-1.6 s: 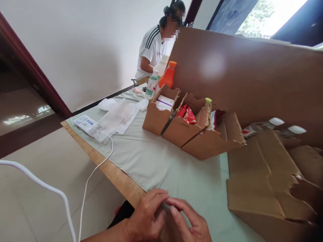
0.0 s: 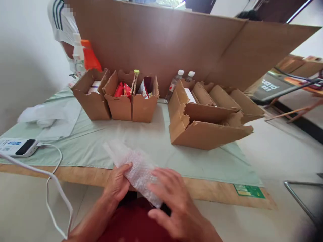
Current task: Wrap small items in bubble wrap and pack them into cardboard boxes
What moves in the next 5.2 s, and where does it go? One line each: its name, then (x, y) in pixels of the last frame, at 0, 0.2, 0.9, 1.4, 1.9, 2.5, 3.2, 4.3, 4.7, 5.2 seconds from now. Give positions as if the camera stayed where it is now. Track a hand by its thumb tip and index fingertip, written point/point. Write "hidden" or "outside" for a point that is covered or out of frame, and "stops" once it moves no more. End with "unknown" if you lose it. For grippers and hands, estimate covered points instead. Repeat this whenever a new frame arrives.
clear bubble wrap sheet: (135, 169) (140, 161) (153, 166) (151, 164) (152, 164) (153, 153) (152, 153) (151, 155) (156, 164) (155, 160)
left hand: (134, 160)/(132, 154) (140, 158)/(138, 147) (138, 156)/(138, 158) (141, 152)/(135, 156) (139, 148)/(134, 149) (135, 146)/(127, 153) (147, 152)/(148, 145) (146, 150)/(149, 143) (146, 152)/(149, 145) (144, 171)/(154, 161)
right hand: (152, 202)/(150, 184) (173, 191)/(175, 166) (181, 170)/(180, 166) (173, 173)/(172, 168) (176, 170)/(175, 176) (180, 157)/(177, 154) (165, 165)/(163, 156) (149, 162)/(148, 151) (180, 203)/(176, 188) (165, 190)/(160, 190)

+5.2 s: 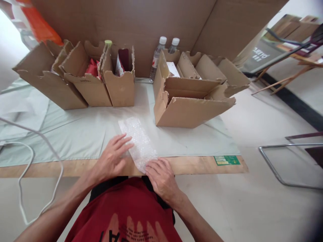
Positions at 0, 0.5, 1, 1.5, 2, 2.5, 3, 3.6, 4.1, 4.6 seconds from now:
clear bubble wrap sheet: (140, 143) (134, 142) (135, 142) (136, 141) (139, 146) (139, 143) (141, 152) (163, 155) (261, 64) (173, 101)
left hand: (126, 155)/(136, 144) (123, 165)/(126, 166) (125, 159)/(127, 149) (125, 152)/(129, 149) (127, 158)/(130, 150) (131, 147)/(132, 141) (140, 154)/(134, 135) (158, 158)/(159, 135) (175, 116)/(185, 114) (173, 118)/(185, 111)
right hand: (148, 170)/(143, 171) (144, 163)/(140, 155) (141, 167)/(133, 162) (141, 155)/(139, 148) (141, 157)/(135, 155) (142, 155)/(138, 150) (147, 160)/(151, 141) (174, 154)/(170, 150) (267, 80)/(280, 75) (177, 99)/(170, 99)

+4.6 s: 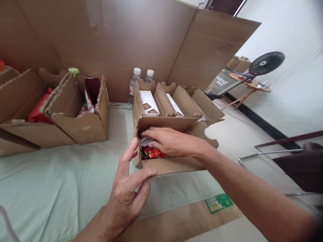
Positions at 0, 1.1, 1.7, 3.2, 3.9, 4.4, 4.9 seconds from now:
clear bubble wrap sheet: (146, 141) (82, 141) (82, 141) hidden hidden hidden hidden
cardboard box with red and clear snack bag: (173, 148) (136, 133) (139, 161) (122, 119) (121, 104) stops
cardboard box with maroon and white pouch: (85, 112) (85, 112) (85, 112) (85, 112) (85, 112) (73, 125) (55, 184)
right hand: (149, 141)/(142, 140) (157, 182)/(167, 156) (173, 172)/(173, 144) (144, 141)/(137, 138) (110, 143)/(110, 130) (70, 143)/(65, 147) (98, 161)/(100, 148)

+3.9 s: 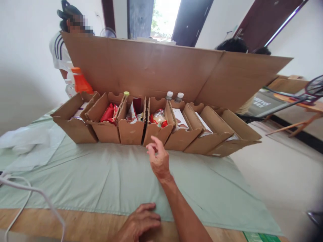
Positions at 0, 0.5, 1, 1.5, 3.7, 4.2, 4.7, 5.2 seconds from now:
long clear bubble wrap sheet: hidden hidden hidden hidden (112, 192) (177, 195) (173, 196) (172, 202)
small bubble wrap pouch: hidden hidden hidden hidden (62, 174) (62, 178) (8, 166) (23, 179)
cardboard box with maroon and white pouch: (132, 121) (123, 130) (106, 172) (154, 167) (173, 153) stops
left hand: outside/(164, 228) (123, 236)/(129, 218) outside/(87, 219) (130, 200)/(125, 178) (114, 220)/(122, 210) (65, 171)/(65, 157) (29, 141)/(28, 138) (150, 199)/(152, 181)
right hand: (150, 146)/(150, 137) (129, 141)/(125, 143) (147, 156)/(147, 148) (176, 176)/(176, 166) (133, 185)/(137, 187) (198, 209)/(200, 208) (194, 210)/(196, 207) (199, 216)/(197, 210)

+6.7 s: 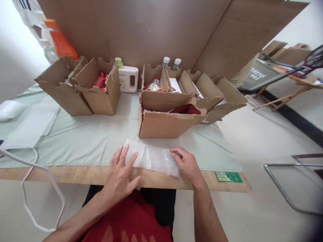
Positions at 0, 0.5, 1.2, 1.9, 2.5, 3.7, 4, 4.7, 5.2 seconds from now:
long clear bubble wrap sheet: (151, 158) (149, 158) (144, 154) (144, 155) (143, 154) (123, 140) (124, 140) (122, 144) (120, 149)
left hand: (136, 171)/(137, 154) (116, 150)/(115, 150) (131, 161)/(134, 149) (137, 164)/(143, 153) (113, 151)/(113, 146) (111, 167)/(117, 156) (116, 152)/(118, 140) (115, 158)/(118, 151) (113, 158)/(115, 151)
right hand: (174, 153)/(169, 152) (180, 154)/(175, 153) (140, 157)/(137, 146) (145, 155)/(142, 146) (176, 148)/(175, 144) (138, 166)/(135, 161) (135, 168)/(129, 158) (131, 166)/(127, 159) (128, 167)/(125, 159)

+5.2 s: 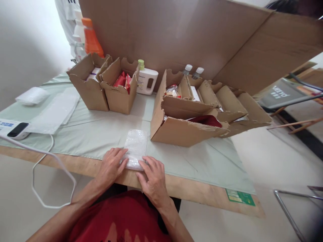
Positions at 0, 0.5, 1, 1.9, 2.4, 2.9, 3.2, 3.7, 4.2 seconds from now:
long clear bubble wrap sheet: (135, 150) (134, 150) (133, 151) (169, 161) (227, 92) (197, 120) (191, 125) (190, 121) hidden
cardboard box with maroon and white pouch: (188, 124) (188, 124) (188, 124) (188, 124) (192, 123) (191, 122) (191, 121) (192, 117) (191, 124)
left hand: (126, 158)/(128, 151) (126, 154)/(128, 145) (127, 150)/(127, 142) (162, 160)/(157, 151) (170, 130)/(178, 130) (167, 131)/(178, 131) (166, 132)/(178, 132) (169, 130)/(172, 112) (171, 126)/(163, 109)
right hand: (140, 169)/(137, 161) (141, 164)/(139, 153) (138, 160)/(136, 150) (173, 166)/(174, 155) (224, 109)/(221, 103) (207, 127)/(198, 127) (202, 130)/(197, 135) (215, 125)/(209, 120) (216, 131)/(203, 126)

